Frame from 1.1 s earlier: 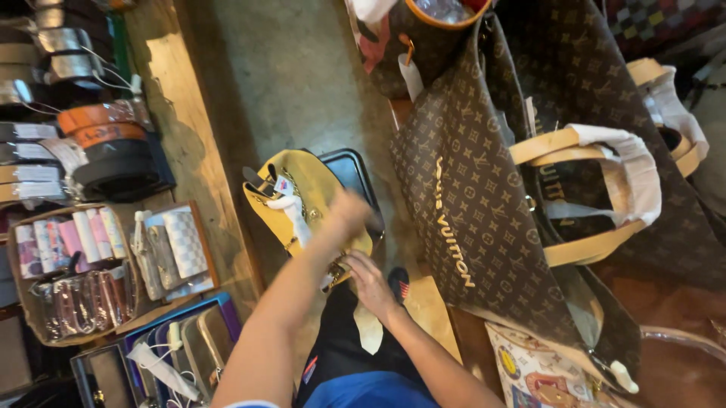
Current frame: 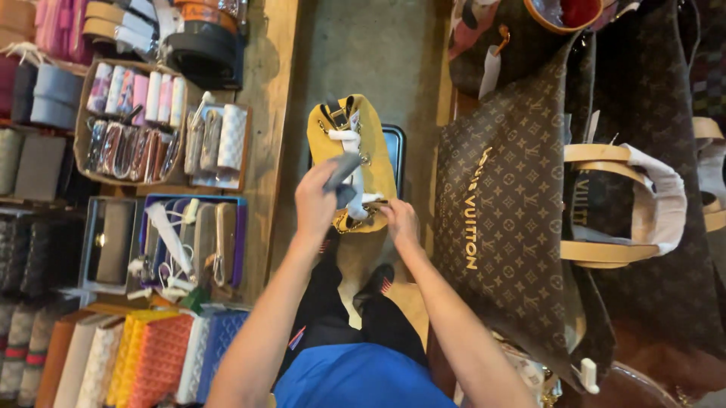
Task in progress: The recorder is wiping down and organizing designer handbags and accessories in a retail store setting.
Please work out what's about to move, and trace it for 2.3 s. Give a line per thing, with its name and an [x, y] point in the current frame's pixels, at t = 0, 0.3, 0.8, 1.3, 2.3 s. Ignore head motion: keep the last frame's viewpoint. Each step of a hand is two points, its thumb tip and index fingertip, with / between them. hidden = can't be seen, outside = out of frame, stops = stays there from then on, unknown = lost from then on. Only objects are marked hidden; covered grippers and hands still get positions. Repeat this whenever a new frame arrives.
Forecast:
yellow handbag with chain strap: [352, 162] [334, 157] [334, 129] [343, 131] [336, 166]
gray cleaning cloth: [343, 178] [336, 186] [328, 150] [322, 168] [287, 188]
left hand: [334, 188]/[344, 170] [336, 213]/[338, 188] [323, 194]/[334, 165] [313, 200]/[320, 170] [297, 204]/[288, 195]
right hand: [381, 207]/[387, 205] [367, 186]/[370, 186] [372, 135]/[367, 140] [388, 126]/[380, 127] [380, 194]/[376, 186]

